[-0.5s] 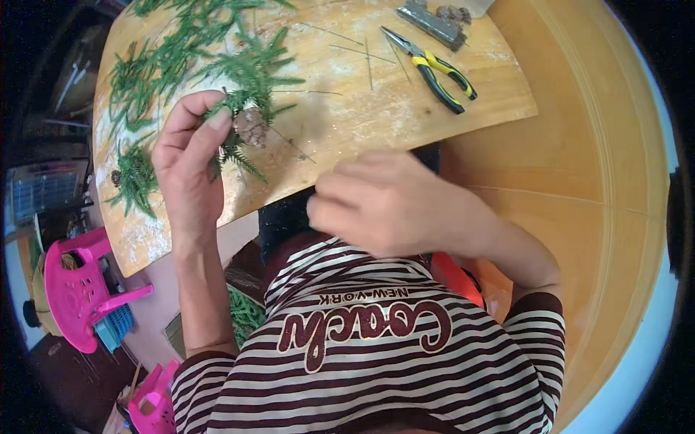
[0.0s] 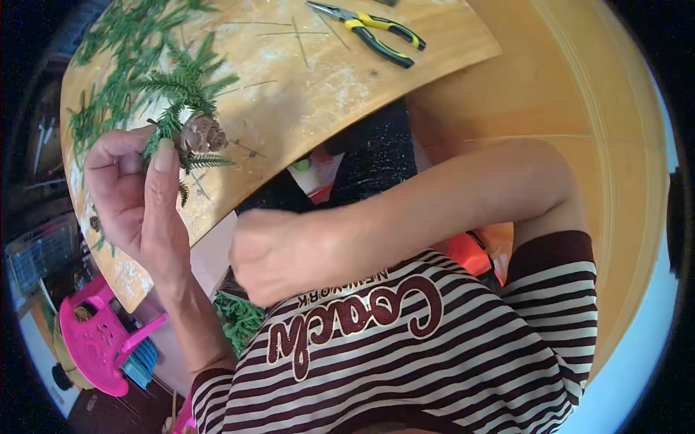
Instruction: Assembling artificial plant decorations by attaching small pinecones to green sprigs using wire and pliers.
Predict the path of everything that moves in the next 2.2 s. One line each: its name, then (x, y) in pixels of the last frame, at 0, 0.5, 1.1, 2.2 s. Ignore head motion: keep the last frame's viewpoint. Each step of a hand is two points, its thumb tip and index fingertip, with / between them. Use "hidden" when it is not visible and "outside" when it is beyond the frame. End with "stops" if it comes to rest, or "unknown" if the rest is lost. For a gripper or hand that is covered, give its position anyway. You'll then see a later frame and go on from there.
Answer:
green sprig with pinecone: (190, 122) (250, 79) (407, 46) (118, 211)
left hand: (163, 147)/(137, 129) (237, 150)/(240, 122) (427, 168)/(436, 90) (108, 226)/(88, 219)
right hand: (285, 269)/(282, 267) (251, 349)/(236, 329) (246, 350)/(240, 336) (306, 236)/(295, 228)

